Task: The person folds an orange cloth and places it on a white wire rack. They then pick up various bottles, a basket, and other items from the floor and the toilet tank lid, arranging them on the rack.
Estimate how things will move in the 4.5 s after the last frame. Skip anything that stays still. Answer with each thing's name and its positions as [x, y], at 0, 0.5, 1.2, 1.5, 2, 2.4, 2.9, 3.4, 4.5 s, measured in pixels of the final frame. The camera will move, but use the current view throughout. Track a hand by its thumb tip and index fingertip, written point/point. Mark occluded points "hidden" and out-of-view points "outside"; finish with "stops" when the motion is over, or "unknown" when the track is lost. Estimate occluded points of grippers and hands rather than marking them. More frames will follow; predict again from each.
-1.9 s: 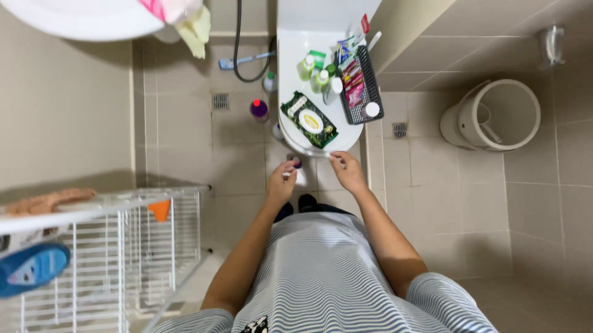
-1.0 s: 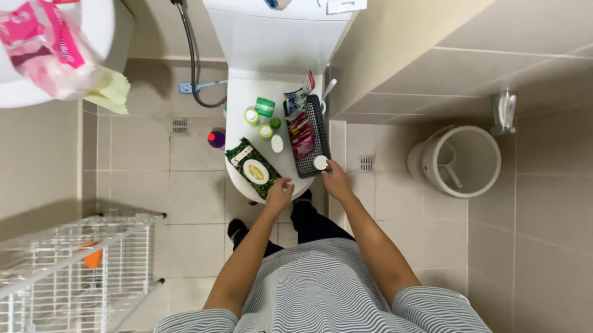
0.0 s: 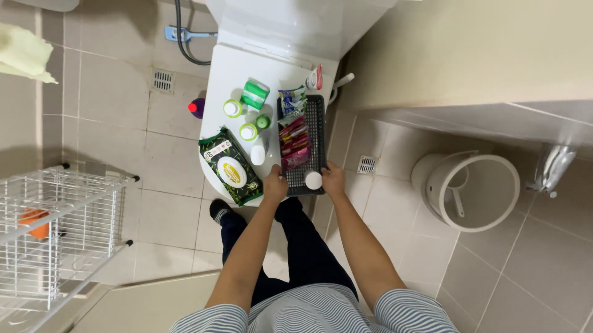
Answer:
dark gray basket with sachets: [302, 145] [309, 168] [257, 192] [136, 209] outside outside outside outside outside
left hand: [281, 177]/[280, 170] [288, 203]/[283, 197] [239, 228]/[230, 222] [142, 246]/[133, 241] [43, 284]/[37, 285] outside outside outside outside
right hand: [323, 168]/[322, 162] [330, 198]/[331, 186] [281, 223]/[282, 209] [170, 234]/[166, 219] outside outside outside outside outside

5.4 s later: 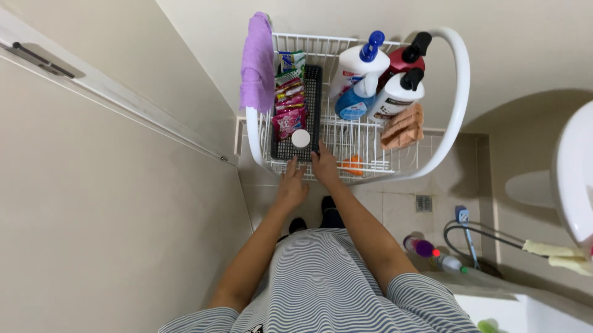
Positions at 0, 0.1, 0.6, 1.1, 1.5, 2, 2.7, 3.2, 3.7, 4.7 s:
dark gray basket with sachets: [297, 112] [298, 112] [334, 133] stops
dark green wet wipes pack: [445, 327] [445, 327] [445, 327] [445, 327] [445, 327] [445, 327] [445, 327] outside outside outside
left hand: [306, 186]/[304, 166] [305, 186]/[305, 167] [307, 194]/[308, 178] [374, 293]/[369, 294] outside outside outside outside outside outside/[378, 327]
right hand: [312, 153]/[320, 139] [314, 155]/[321, 141] [346, 209]/[351, 199] [412, 306]/[411, 305] outside outside outside outside outside outside/[412, 331]

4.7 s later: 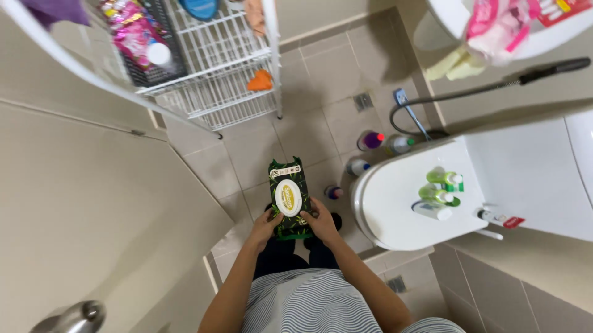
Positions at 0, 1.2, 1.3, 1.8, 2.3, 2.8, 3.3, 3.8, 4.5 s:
dark green wet wipes pack: [288, 198] [216, 144] [215, 138] [212, 103] [230, 84] [221, 62] [224, 58] [228, 55] hidden
left hand: [283, 213]/[281, 207] [223, 166]/[227, 165] [224, 161]/[228, 160] [226, 127]/[231, 126] [230, 114]/[223, 111] [231, 123]/[227, 119] [223, 113]/[220, 108] [222, 110]/[218, 104] [225, 106]/[212, 98]
right hand: [300, 213]/[308, 196] [238, 154]/[241, 133] [237, 144]/[241, 129] [225, 118]/[233, 118] [239, 95]/[243, 91] [228, 80]/[232, 77] [249, 86]/[252, 81] [261, 95]/[263, 88] [220, 98]/[222, 89]

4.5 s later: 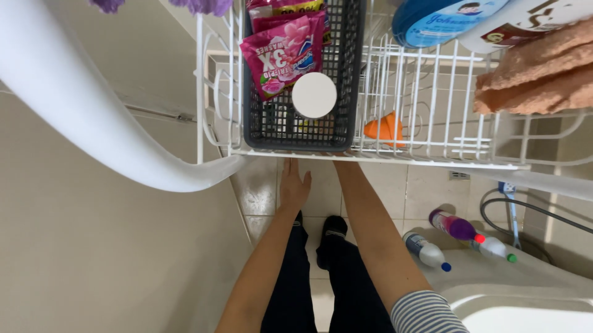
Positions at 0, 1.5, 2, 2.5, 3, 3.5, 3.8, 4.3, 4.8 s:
light green bottle with white cap: outside outside outside outside outside outside outside [414, 265] [453, 193]
left hand: [308, 173]/[292, 153] outside outside outside outside outside outside outside outside
right hand: [305, 157]/[310, 142] outside outside outside outside outside outside outside unknown

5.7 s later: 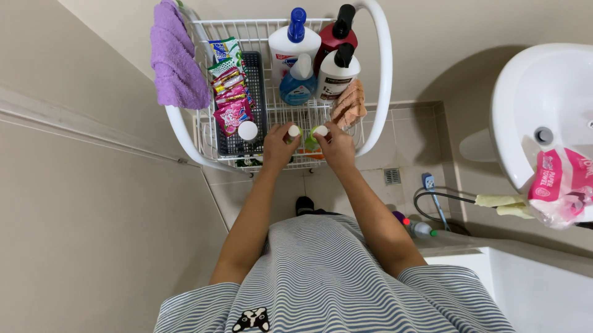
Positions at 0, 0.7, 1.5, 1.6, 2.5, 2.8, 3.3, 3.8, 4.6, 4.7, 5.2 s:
light green bottle with white cap: [292, 134] [311, 134] [292, 136] [283, 139] [286, 136] [299, 125] [304, 118] [306, 119] [310, 120] [315, 119] [326, 125]
light green bottle with white cap: [315, 137] [329, 105] [292, 119] [292, 121] [318, 104] [320, 104] [320, 106] [324, 94] [342, 81] stops
orange cloth: [349, 105] [349, 105] [349, 105] [349, 105] [349, 105] [349, 105] [349, 105] [349, 105] [349, 103] [348, 102] [361, 105]
left hand: [299, 137]/[294, 124] [317, 140]/[313, 125] [298, 139]/[288, 128] [289, 142]/[279, 131] [293, 138]/[285, 126] [306, 128]/[300, 116] [312, 121]/[306, 107] [314, 122]/[306, 109] [313, 126]/[308, 110] [318, 124]/[313, 110] [321, 138]/[314, 115]
right hand: [314, 135]/[324, 126] [329, 105]/[338, 95] [313, 129]/[306, 119] [310, 130]/[300, 118] [322, 112]/[321, 99] [323, 112]/[321, 98] [331, 110]/[323, 98] [331, 109]/[332, 85] [352, 115]/[361, 101] [362, 110]/[365, 104] [384, 112]/[384, 100]

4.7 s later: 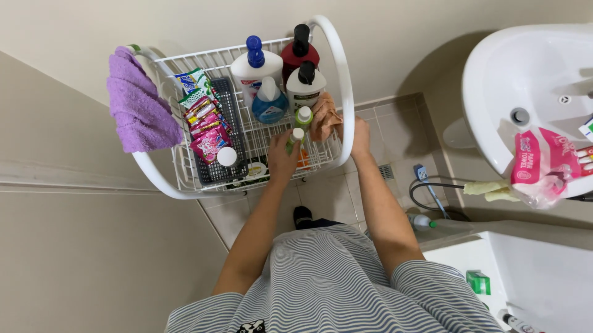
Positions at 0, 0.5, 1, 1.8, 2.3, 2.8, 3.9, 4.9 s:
light green bottle with white cap: [295, 139] [307, 142] [299, 147] [304, 146] [307, 145] [312, 143] [316, 153] [316, 153]
light green bottle with white cap: [303, 118] [303, 118] [303, 118] [303, 118] [303, 118] [303, 118] [303, 118] [287, 151]
orange cloth: [324, 117] [338, 119] [384, 137] [346, 187] [340, 192] [345, 194] [470, 146] [483, 152]
left hand: [298, 143]/[291, 130] [305, 155]/[293, 134] [301, 158]/[291, 139] [310, 153]/[303, 128] [316, 147]/[303, 138] [315, 148]/[315, 133] [399, 186]/[407, 173] [267, 159]/[264, 149]
right hand: [339, 122]/[341, 116] [360, 124]/[358, 112] [419, 132]/[420, 122] [359, 191]/[363, 182] [354, 191]/[359, 182] [352, 192]/[355, 183] [448, 144]/[467, 129] [294, 185]/[293, 170]

